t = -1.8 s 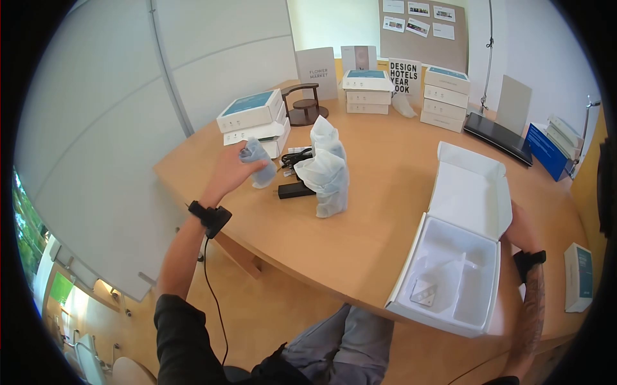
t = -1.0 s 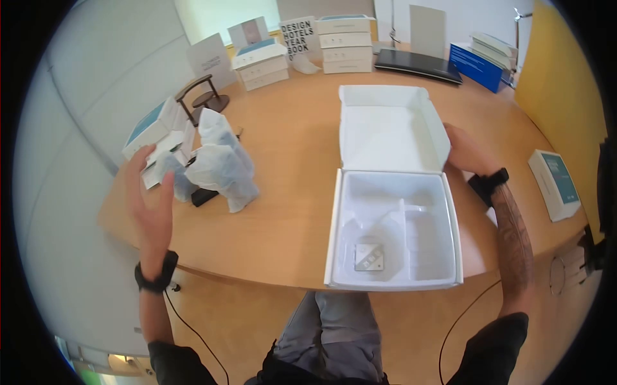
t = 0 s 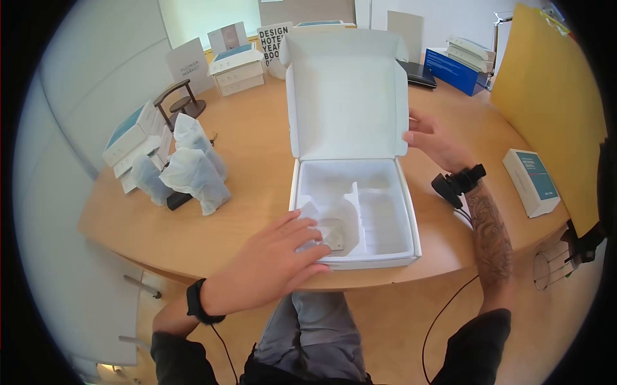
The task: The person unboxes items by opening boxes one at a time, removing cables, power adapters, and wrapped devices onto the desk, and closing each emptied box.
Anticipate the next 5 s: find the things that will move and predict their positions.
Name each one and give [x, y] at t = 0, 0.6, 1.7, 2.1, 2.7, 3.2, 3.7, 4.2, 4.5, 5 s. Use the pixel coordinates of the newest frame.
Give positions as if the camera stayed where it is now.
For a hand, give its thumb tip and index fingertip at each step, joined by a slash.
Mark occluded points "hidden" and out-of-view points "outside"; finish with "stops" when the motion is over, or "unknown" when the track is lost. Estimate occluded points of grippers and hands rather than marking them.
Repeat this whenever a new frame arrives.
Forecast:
white and teal radio box: [353, 197] [351, 198] [349, 221] [364, 251] [75, 179] [118, 217] stops
white and teal radio box: [531, 182] [531, 182] [531, 182] [531, 182] [531, 182] [531, 182] [531, 182] [525, 178] [517, 183] [370, 254]
left hand: [321, 273]/[326, 249] [288, 223]/[269, 154] [313, 282]/[330, 251] [313, 294]/[332, 269] [99, 244]/[63, 231] [120, 252]/[103, 227] [212, 312]/[202, 296] [283, 337]/[275, 309] stops
right hand: [403, 135]/[389, 117] [404, 180]/[391, 142] [399, 205]/[367, 167] [409, 215]/[366, 186] [397, 187]/[368, 169] [391, 185]/[369, 169] [377, 172]/[370, 163] [518, 176]/[531, 163] [514, 188]/[527, 179] [403, 318]/[403, 262]

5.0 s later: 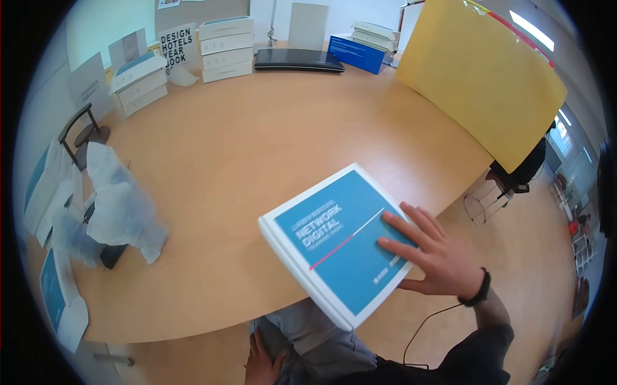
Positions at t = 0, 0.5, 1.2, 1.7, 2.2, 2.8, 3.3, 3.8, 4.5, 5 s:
white and teal radio box: [339, 243] [308, 226] [287, 208] [286, 197] stops
black cable and strap bundle with white packet: hidden hidden [286, 189] [286, 189] [281, 187] [278, 179] [214, 172] [160, 301] [112, 281] [124, 265]
right hand: [396, 285]/[381, 238] [351, 277]/[339, 225] [332, 78]/[342, 14] [301, 137]/[295, 121] [309, 180]/[308, 173] [301, 179]/[296, 167] [239, 179]/[235, 162] [170, 299]/[171, 282] [124, 281]/[124, 278] [145, 153]/[159, 142]

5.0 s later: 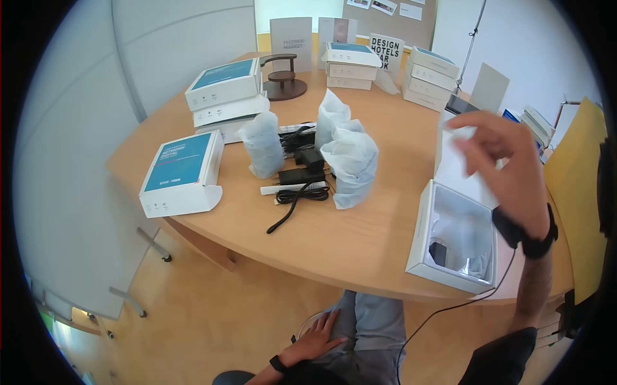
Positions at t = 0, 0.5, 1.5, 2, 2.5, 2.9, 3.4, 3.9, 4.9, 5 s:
black power adapter: [438, 253] [438, 253] [441, 256] [469, 218] [297, 174] [294, 167] [303, 174] [301, 171] hidden hidden
left hand: [345, 340]/[333, 311] [346, 338]/[336, 309] [446, 260]/[453, 239] [462, 239]/[478, 211] [307, 178]/[301, 160] [305, 172]/[293, 163] [306, 174]/[305, 165] [300, 173]/[303, 164] [475, 273]/[493, 239] [479, 268]/[496, 234]
right hand: [461, 146]/[460, 144] [510, 175]/[502, 176] [496, 183]/[489, 187] [496, 185]/[490, 190] stops

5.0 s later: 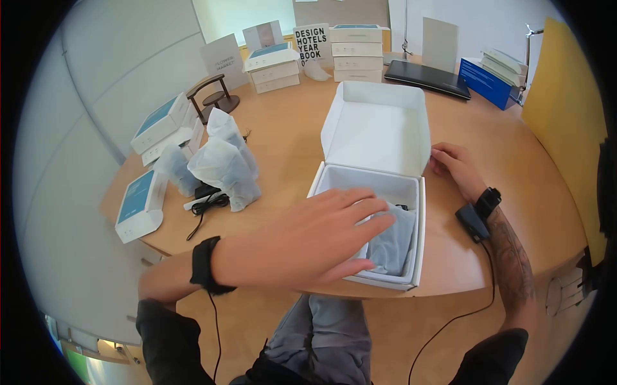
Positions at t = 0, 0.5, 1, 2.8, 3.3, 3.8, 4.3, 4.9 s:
left hand: [366, 266]/[391, 216] [371, 268]/[397, 216] [378, 259]/[423, 208] [390, 280]/[395, 226] [388, 278]/[393, 225] [389, 278]/[395, 226] [387, 275]/[394, 226] [387, 272]/[392, 225]

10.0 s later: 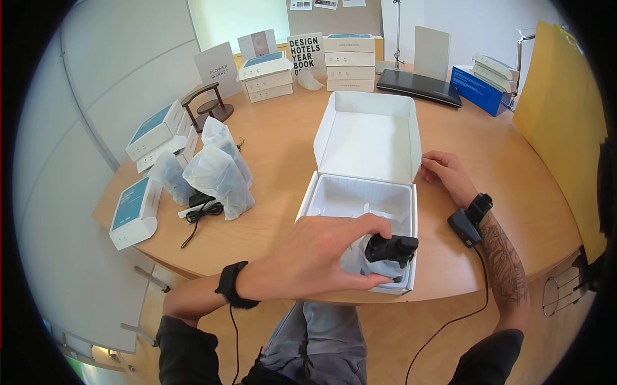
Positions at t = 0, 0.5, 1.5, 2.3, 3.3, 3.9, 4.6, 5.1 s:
black radio in white wrapping: [385, 253] [385, 254] [385, 255] [389, 253] [360, 199] [340, 168] [342, 177] [340, 173]
left hand: [374, 277]/[382, 234] [374, 279]/[382, 236] [380, 280]/[402, 233] [369, 281]/[403, 233] [352, 230]/[366, 180] [341, 184]/[338, 150] [337, 198]/[343, 153] [349, 189]/[344, 145]

